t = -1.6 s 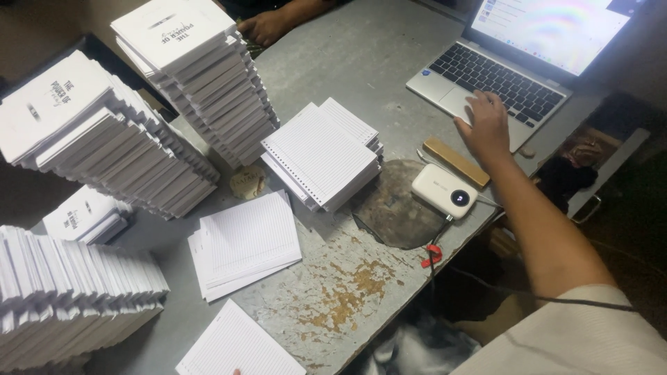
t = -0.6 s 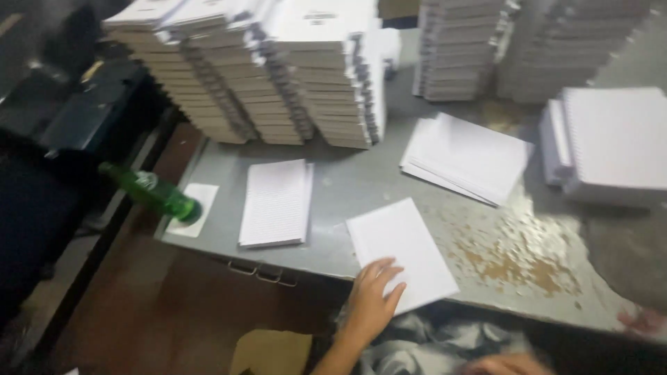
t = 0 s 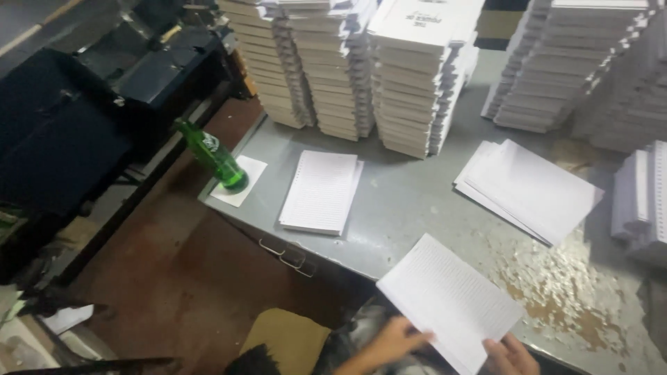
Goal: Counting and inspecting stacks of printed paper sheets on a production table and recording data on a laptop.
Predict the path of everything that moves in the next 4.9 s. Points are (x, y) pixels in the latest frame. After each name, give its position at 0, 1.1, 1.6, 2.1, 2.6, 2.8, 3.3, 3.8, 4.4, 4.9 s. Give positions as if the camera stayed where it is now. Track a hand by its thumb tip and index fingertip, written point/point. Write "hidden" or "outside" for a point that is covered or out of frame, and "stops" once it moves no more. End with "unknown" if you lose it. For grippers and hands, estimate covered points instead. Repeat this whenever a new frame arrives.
thin stack of lined paper: (450, 301) (423, 271) (332, 191) (325, 190) (320, 195) stops
thick stack of lined paper: (530, 191) (530, 191) (530, 191) (530, 191) (512, 217) (479, 285) (455, 350) (511, 281) (504, 280) (504, 288)
left hand: (429, 333)/(427, 328) (358, 256)/(369, 243) (295, 203)/(299, 197) (295, 203)/(287, 190) (397, 271)/(408, 287) (394, 292)/(424, 327) (418, 332)/(415, 321) (460, 273)/(456, 258) (464, 274)/(459, 246) (460, 280)/(457, 262)
right hand: (487, 341)/(490, 328) (460, 295)/(450, 293) (334, 223)/(342, 208) (421, 201)/(416, 198) (498, 202)/(522, 185) (464, 267)/(484, 240) (528, 365)/outside (557, 316)/(565, 303) (520, 303)/(532, 279) (534, 303)/(557, 274)

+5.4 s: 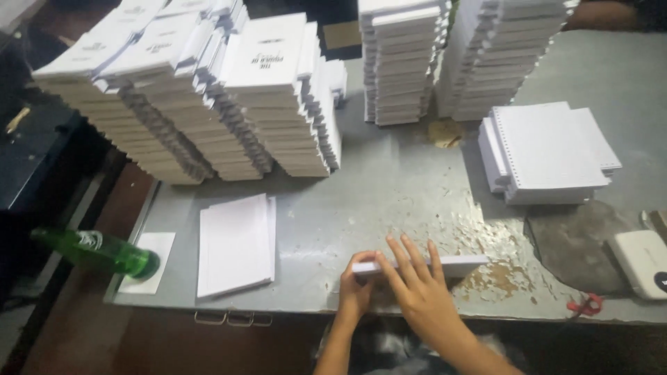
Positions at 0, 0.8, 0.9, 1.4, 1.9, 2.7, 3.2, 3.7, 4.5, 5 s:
thick stack of lined paper: (420, 267) (422, 266) (421, 263) (421, 263) (414, 286) (397, 318) (406, 318) (408, 315) (407, 322) (407, 316)
left hand: (378, 274)/(374, 256) (381, 271)/(378, 258) (380, 269)/(377, 260) (373, 274)/(373, 259) (373, 284)/(375, 263) (373, 324)/(372, 308) (370, 314)/(369, 292) (379, 314)/(368, 295) (381, 326)/(364, 309) (383, 312)/(356, 305)
right hand: (401, 279)/(375, 253) (451, 270)/(447, 260) (451, 269)/(445, 256) (461, 282)/(454, 272) (458, 305)/(448, 290) (441, 333)/(429, 318) (433, 323)/(427, 309) (432, 327)/(429, 313) (428, 329)/(429, 314) (430, 317)/(432, 306)

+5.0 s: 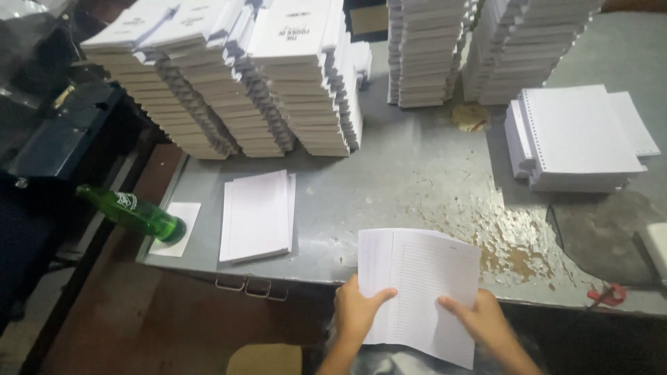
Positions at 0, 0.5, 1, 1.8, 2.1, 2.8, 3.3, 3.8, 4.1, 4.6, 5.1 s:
thick stack of lined paper: (419, 294) (414, 248) (415, 251) (408, 247) (407, 237) (405, 229) (425, 256) (415, 247) (389, 289) (416, 318) (417, 227)
left hand: (395, 290)/(369, 282) (395, 227)/(387, 207) (407, 229)/(417, 226) (392, 224)/(405, 221) (379, 231)/(404, 223) (401, 240)/(407, 226) (387, 223)/(407, 225) (399, 304)/(403, 330) (360, 300)/(355, 287) (380, 302)/(378, 280) (379, 235)/(356, 217)
right hand: (442, 298)/(446, 288) (434, 253)/(442, 244) (440, 248)/(458, 244) (410, 242)/(415, 216) (399, 259)/(423, 215) (415, 264)/(427, 222) (489, 292)/(488, 282) (423, 223)/(429, 191) (416, 272)/(429, 245) (460, 321)/(460, 296) (458, 238)/(463, 217)

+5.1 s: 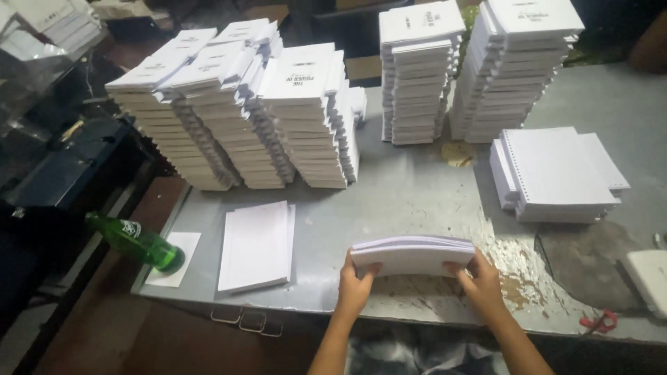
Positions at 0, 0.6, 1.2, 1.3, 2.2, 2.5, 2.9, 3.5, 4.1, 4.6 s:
thick stack of lined paper: (413, 256) (420, 256) (415, 262) (414, 262) (418, 271) (419, 270) (422, 269) (421, 269) (416, 268) (414, 271)
left hand: (377, 264)/(355, 247) (384, 261)/(375, 249) (382, 266)/(359, 249) (381, 268)/(364, 252) (380, 275)/(361, 254) (377, 272)/(372, 262) (378, 279)/(373, 265) (375, 279)/(358, 260) (367, 280)/(364, 264) (368, 295)/(373, 279)
right hand: (452, 267)/(456, 247) (446, 261)/(457, 248) (452, 260)/(456, 242) (442, 275)/(411, 245) (443, 279)/(452, 249) (443, 278)/(452, 269) (440, 284)/(446, 274) (442, 283)/(448, 275) (446, 286)/(448, 276) (451, 282)/(433, 268)

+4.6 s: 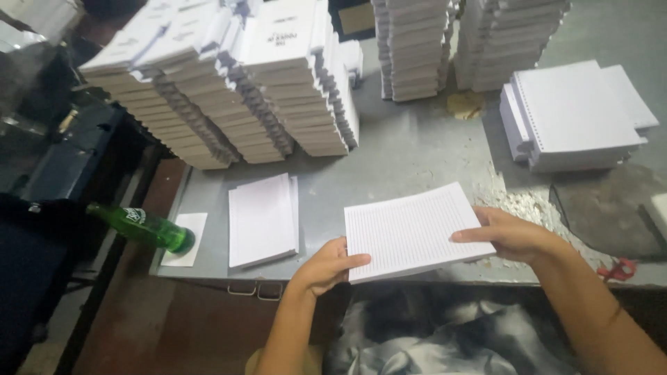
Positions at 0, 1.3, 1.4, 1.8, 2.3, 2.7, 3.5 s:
thick stack of lined paper: (417, 232) (409, 240) (409, 243) (428, 281) (427, 288) (423, 277) (425, 270)
left hand: (370, 261)/(376, 244) (404, 280)/(387, 266) (406, 284)/(389, 270) (354, 271)/(392, 269) (397, 292)/(398, 289) (397, 280)/(393, 274) (403, 281)/(384, 267)
right hand: (456, 241)/(438, 227) (432, 261)/(434, 247) (432, 262)/(433, 250) (457, 285)/(448, 277) (449, 292)/(451, 286) (449, 278)/(452, 274) (446, 278)/(461, 274)

